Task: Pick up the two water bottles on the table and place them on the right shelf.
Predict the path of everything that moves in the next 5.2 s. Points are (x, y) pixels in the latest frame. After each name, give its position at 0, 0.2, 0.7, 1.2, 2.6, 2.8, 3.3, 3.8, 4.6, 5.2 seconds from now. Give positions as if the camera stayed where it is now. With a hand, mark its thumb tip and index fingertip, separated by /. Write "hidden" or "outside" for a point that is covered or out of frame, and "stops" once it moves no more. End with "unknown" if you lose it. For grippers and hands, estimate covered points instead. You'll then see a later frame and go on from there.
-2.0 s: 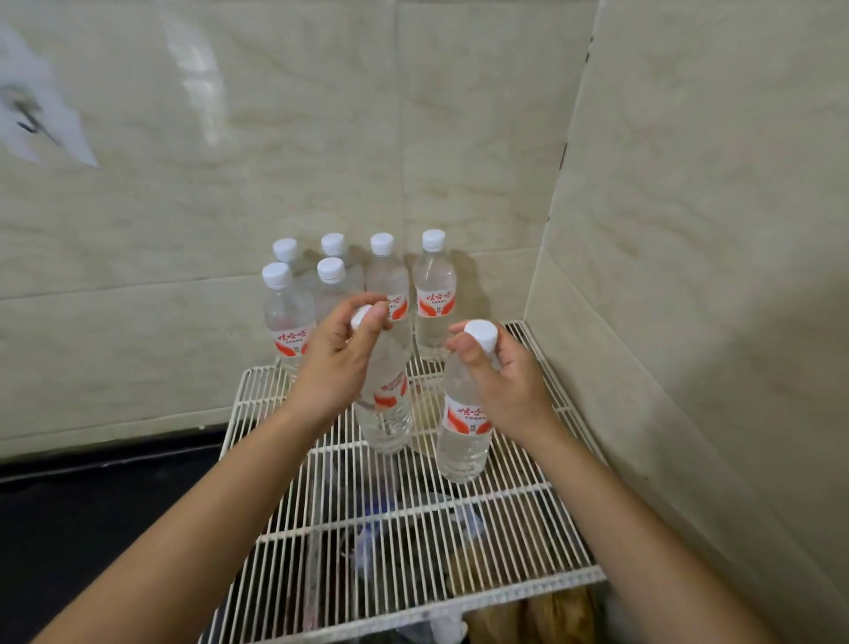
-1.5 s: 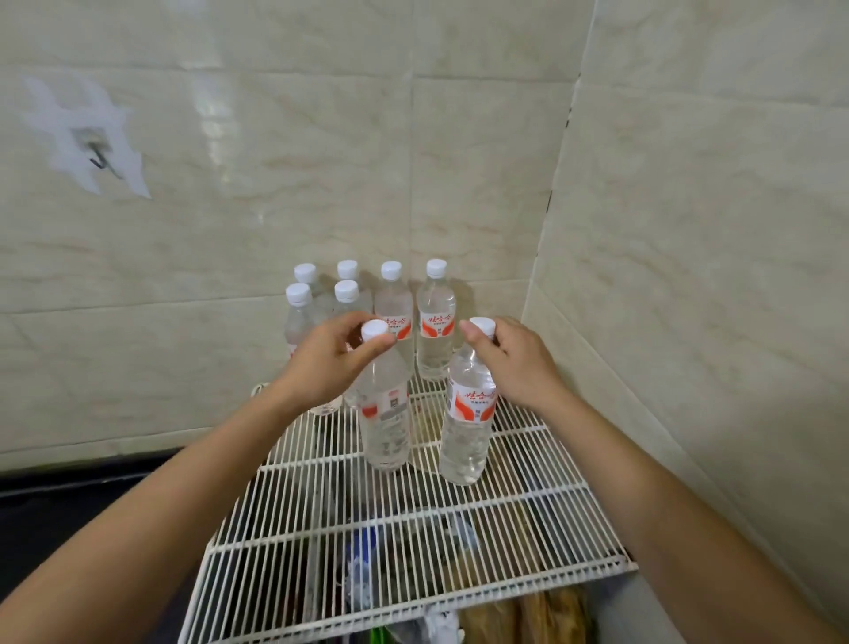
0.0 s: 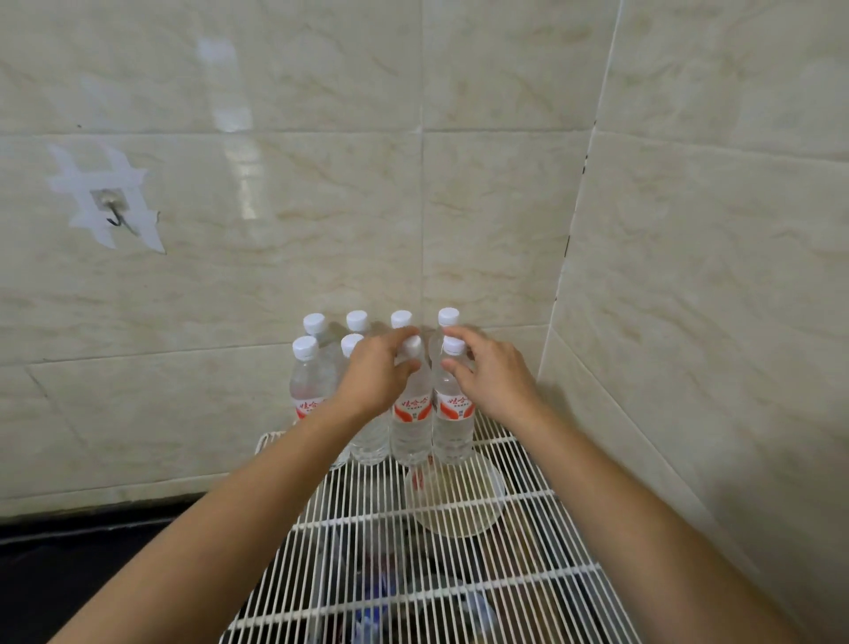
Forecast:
left hand: (417, 360)/(414, 325) (399, 364)/(391, 321) (97, 584)/(66, 536) unknown
right hand: (443, 358)/(444, 323) (444, 358)/(461, 308) (240, 503)/(242, 436) outside outside outside outside outside outside outside

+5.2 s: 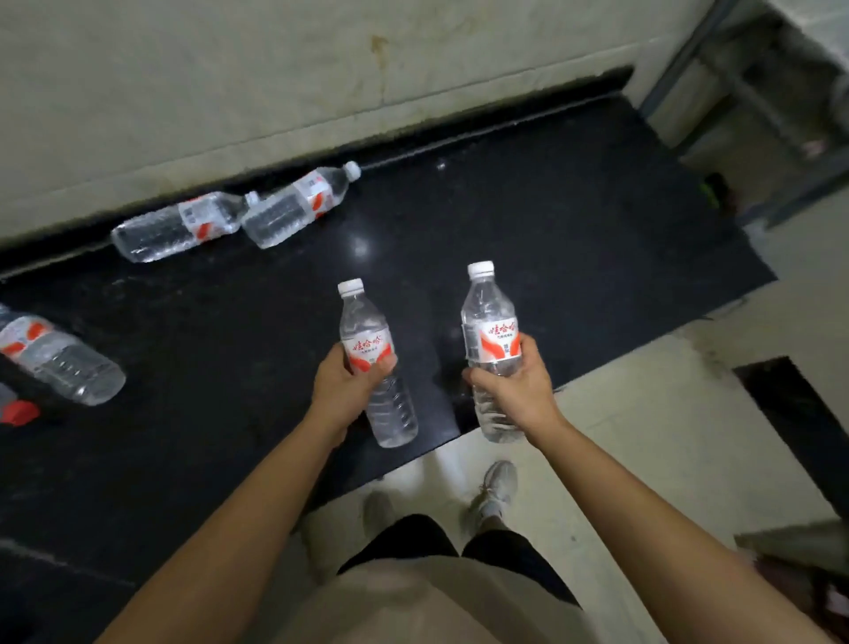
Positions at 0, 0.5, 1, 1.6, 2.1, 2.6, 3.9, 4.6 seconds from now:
white-capped water bottle: (375, 365) outside outside outside outside outside outside outside
white-capped water bottle: (494, 352) outside outside outside outside outside outside outside
left hand: (396, 361)/(375, 346) outside outside outside outside outside outside outside
right hand: (463, 375)/(497, 339) outside outside outside outside outside outside outside

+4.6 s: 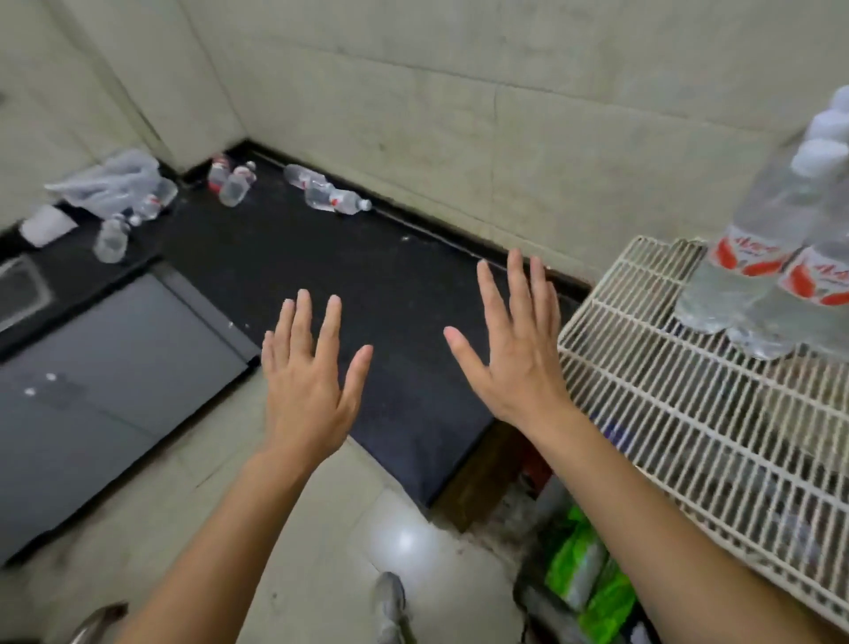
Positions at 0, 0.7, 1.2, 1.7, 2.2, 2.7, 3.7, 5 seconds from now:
white-capped water bottle: (113, 238) (113, 238) (113, 238) (113, 238) (113, 238) (122, 231) (125, 229) (133, 242)
white-capped water bottle: (154, 202) (154, 202) (154, 202) (154, 202) (154, 202) (154, 196) (177, 210) (186, 217)
left hand: (361, 347)/(329, 302) outside (31, 281)/(11, 261) (48, 198)/(32, 190) (105, 219)/(101, 207) (120, 232)/(119, 219) (127, 239)/(116, 217) (132, 233)/(110, 231)
right hand: (453, 329)/(488, 263) (81, 342)/(92, 285) (105, 257)/(113, 221) (115, 201)/(116, 173) (139, 201)/(142, 179) (154, 209)/(137, 199) (160, 206)/(196, 200) (176, 201)/(201, 201)

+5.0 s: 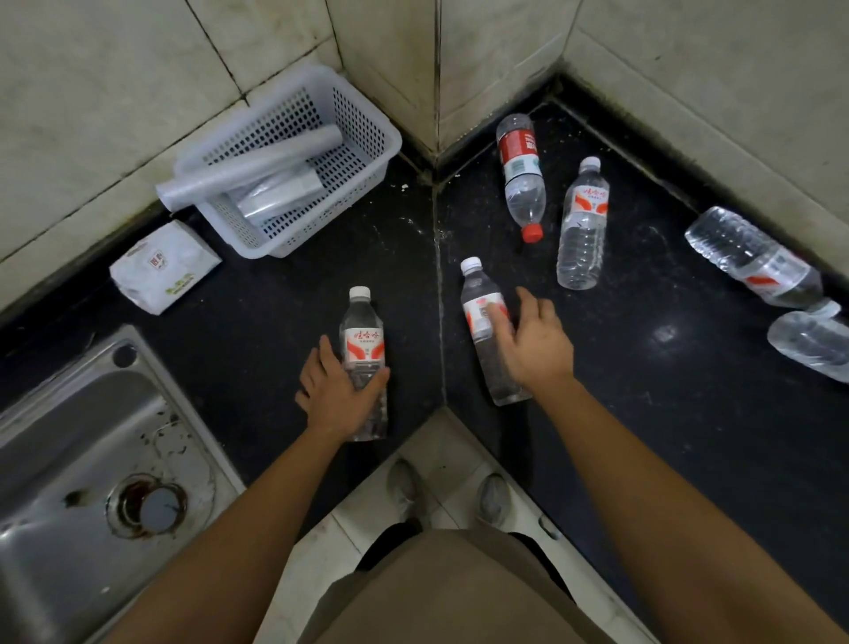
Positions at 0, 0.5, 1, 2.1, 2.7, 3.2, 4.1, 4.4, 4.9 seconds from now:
white-capped water bottle: (363, 361) (351, 356) (471, 207) hidden hidden hidden hidden hidden hidden
white-capped water bottle: (492, 332) (502, 332) (657, 280) hidden hidden hidden hidden hidden hidden
left hand: (385, 369)/(320, 339) (375, 365)/(320, 342) (512, 226)/(459, 187) unknown
right hand: (493, 310)/(522, 293) (484, 360)/(521, 315) (627, 300)/(664, 271) unknown

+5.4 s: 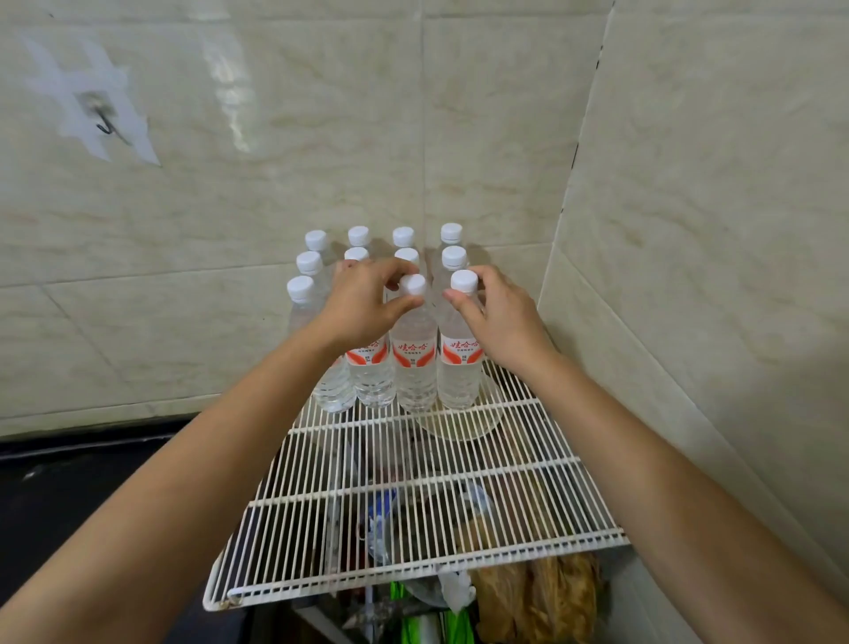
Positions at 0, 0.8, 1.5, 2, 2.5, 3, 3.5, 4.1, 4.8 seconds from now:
left hand: (420, 294)/(412, 270) (201, 444)/(154, 398) unknown
right hand: (449, 289)/(465, 276) (282, 406)/(305, 330) outside outside outside outside outside outside outside

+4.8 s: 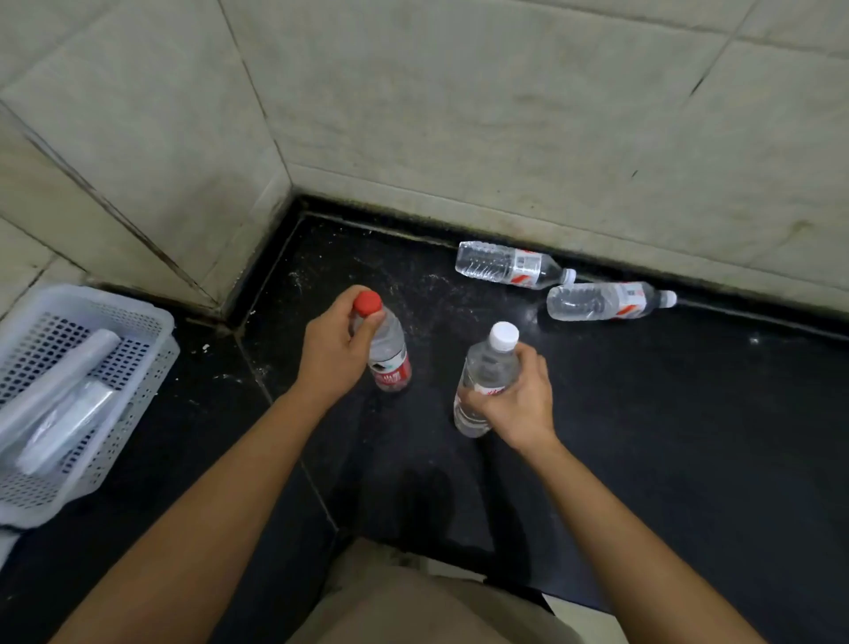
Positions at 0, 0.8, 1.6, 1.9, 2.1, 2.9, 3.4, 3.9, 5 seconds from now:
red-capped water bottle: (383, 344) (412, 388) outside outside hidden hidden outside outside outside
white-capped water bottle: (484, 381) (523, 418) outside outside hidden hidden outside outside outside
left hand: (377, 317)/(374, 301) (424, 342)/(418, 349) outside unknown
right hand: (463, 394)/(500, 348) (504, 406)/(529, 383) outside unknown

